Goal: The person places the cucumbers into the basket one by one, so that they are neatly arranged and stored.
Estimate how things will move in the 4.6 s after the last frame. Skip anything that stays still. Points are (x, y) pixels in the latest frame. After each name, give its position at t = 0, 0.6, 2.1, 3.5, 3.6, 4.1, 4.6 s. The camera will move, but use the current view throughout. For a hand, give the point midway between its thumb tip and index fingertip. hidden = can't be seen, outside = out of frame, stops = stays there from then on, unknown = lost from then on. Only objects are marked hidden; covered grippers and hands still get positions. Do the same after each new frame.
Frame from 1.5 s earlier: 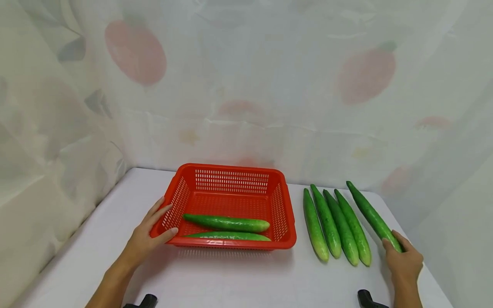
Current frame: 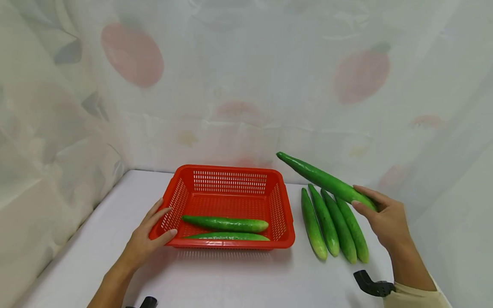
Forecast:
green cucumber: (327, 181) (300, 177) (242, 190) (224, 210) (224, 211) stops
right hand: (350, 196) (322, 188) (261, 195) (240, 209) (240, 209) (243, 212) (243, 213)

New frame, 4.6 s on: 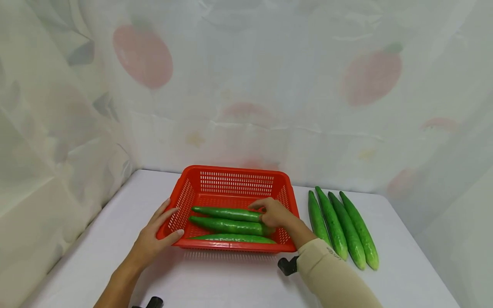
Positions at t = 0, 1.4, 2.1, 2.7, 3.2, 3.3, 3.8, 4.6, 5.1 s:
right hand: (250, 215) (266, 200) (306, 200) (341, 208) (366, 213) (368, 214) (374, 223) (373, 235) (369, 238)

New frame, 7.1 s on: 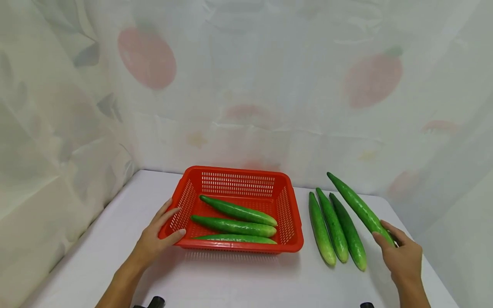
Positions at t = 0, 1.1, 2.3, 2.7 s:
green cucumber: (364, 210) (325, 187) (264, 184) (257, 190)
right hand: (375, 228) (344, 203) (282, 191) (273, 192)

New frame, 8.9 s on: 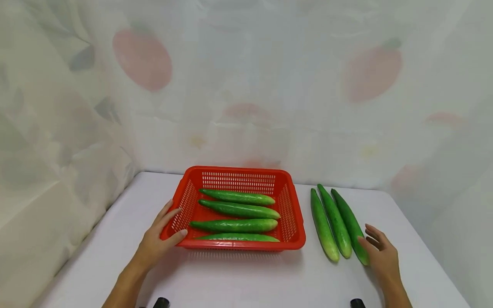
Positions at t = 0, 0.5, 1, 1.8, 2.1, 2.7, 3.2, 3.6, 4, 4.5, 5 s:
dark green cucumber: (352, 226) (352, 226) (355, 223) (357, 210) (357, 201) (355, 192) (342, 190) (328, 191) (308, 197) (278, 198) (258, 202)
right hand: (359, 231) (355, 237) (363, 237) (370, 225) (371, 218) (373, 210) (367, 207) (355, 206) (334, 203) (302, 200) (280, 201)

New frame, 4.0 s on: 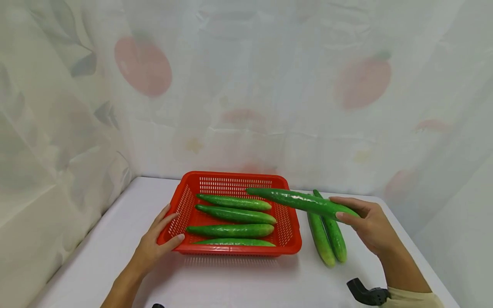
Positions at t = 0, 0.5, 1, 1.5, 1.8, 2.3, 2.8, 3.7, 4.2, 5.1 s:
dark green cucumber: (303, 202) (274, 203) (255, 207) (244, 210) (239, 216) (234, 218) stops
right hand: (330, 208) (299, 205) (276, 206) (259, 207) (252, 212) (249, 213) (252, 208) (271, 197) (293, 194) (332, 202)

